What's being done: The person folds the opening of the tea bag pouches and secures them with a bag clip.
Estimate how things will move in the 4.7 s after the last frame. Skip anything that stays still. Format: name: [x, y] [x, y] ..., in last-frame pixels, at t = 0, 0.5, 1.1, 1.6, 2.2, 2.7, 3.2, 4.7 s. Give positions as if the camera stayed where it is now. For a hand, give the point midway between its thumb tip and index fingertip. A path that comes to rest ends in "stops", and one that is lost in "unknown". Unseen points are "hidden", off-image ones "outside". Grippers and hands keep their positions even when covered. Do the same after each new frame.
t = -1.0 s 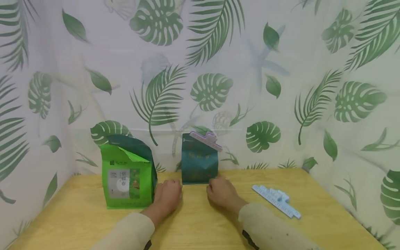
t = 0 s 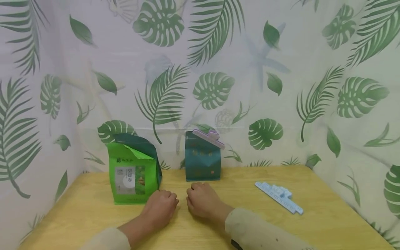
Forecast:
bright green tea pouch: [133, 174] [133, 174] [133, 174] [133, 174] [133, 174] [132, 174] [132, 174] [149, 176]
left hand: [183, 196] [172, 198] [154, 198] [139, 197] [127, 192] [129, 192] [128, 192] [144, 192]
right hand: [197, 192] [190, 191] [180, 192] [175, 190] [169, 190] [168, 188] [167, 189] [181, 193]

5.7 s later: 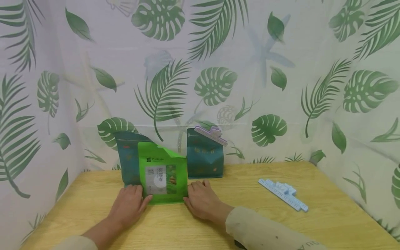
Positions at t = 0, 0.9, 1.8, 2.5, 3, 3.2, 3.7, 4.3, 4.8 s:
bright green tea pouch: [163, 174] [172, 174] [184, 173] [195, 173] [204, 172] stops
left hand: [157, 190] [165, 190] [175, 189] [185, 188] [193, 186] [195, 186] [193, 186] [193, 186] [191, 159]
right hand: [195, 191] [203, 192] [214, 192] [224, 193] [231, 192] [232, 191] [232, 191] [232, 186] [233, 163]

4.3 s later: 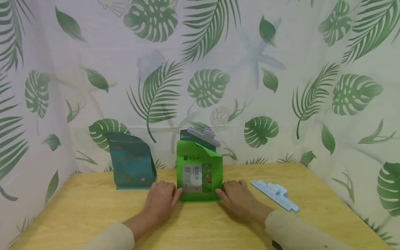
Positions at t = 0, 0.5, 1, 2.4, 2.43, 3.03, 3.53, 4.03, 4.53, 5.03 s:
light blue bag clip: [271, 193] [271, 193] [271, 193] [271, 193] [271, 193] [271, 193] [268, 192] [244, 163] [233, 153] [230, 157]
left hand: [186, 187] [184, 161] [201, 138] [209, 151] [210, 151] [210, 151] stops
right hand: [225, 187] [226, 165] [224, 150] [238, 156] [239, 157] [268, 179] [269, 181] [252, 158] [242, 151] [236, 152]

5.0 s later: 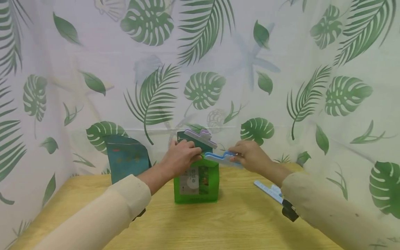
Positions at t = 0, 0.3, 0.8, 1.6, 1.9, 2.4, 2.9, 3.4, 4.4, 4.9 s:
bright green tea pouch: [197, 176] [197, 175] [196, 175] [196, 175] [196, 174] [196, 174] [196, 174] [197, 171] [197, 168] [197, 167]
light blue bag clip: [225, 158] [221, 157] [211, 154] [203, 152] [205, 148] stops
left hand: [207, 155] [205, 154] [206, 152] [191, 148] [185, 154] [187, 174] [186, 183] stops
right hand: [232, 153] [228, 153] [219, 150] [217, 149] [222, 157] [223, 171] [223, 180] [222, 180] [222, 180] [222, 184]

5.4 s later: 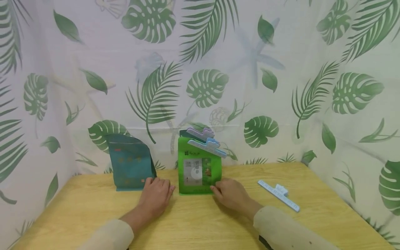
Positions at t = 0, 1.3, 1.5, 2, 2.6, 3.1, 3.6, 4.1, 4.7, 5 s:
dark teal tea pouch: [132, 163] [132, 163] [132, 163] [132, 163] [133, 163] [135, 166] [133, 172] [133, 182] [135, 181] [136, 183]
left hand: [180, 183] [149, 183] [142, 182] [130, 176] [132, 177] [138, 182] [135, 185] [135, 189] [137, 191] [136, 193]
right hand: [221, 186] [201, 187] [196, 188] [183, 189] [175, 190] [177, 189] [173, 186] [169, 189] [171, 191] [172, 194]

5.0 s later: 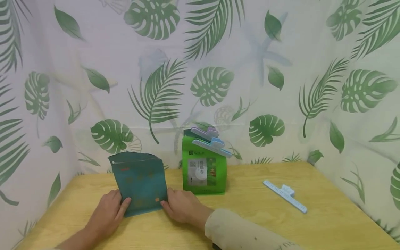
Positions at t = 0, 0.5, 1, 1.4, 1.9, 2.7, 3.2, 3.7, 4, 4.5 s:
dark teal tea pouch: [140, 184] [143, 187] [148, 190] [154, 192] [163, 192] [181, 189] [191, 188] [202, 187] [206, 186] [206, 184]
left hand: [140, 194] [143, 194] [144, 202] [150, 203] [157, 205] [172, 200] [181, 198] [191, 197] [195, 196] [195, 193]
right hand: [176, 194] [179, 198] [182, 201] [189, 210] [193, 206] [209, 205] [217, 203] [227, 204] [230, 202] [234, 205]

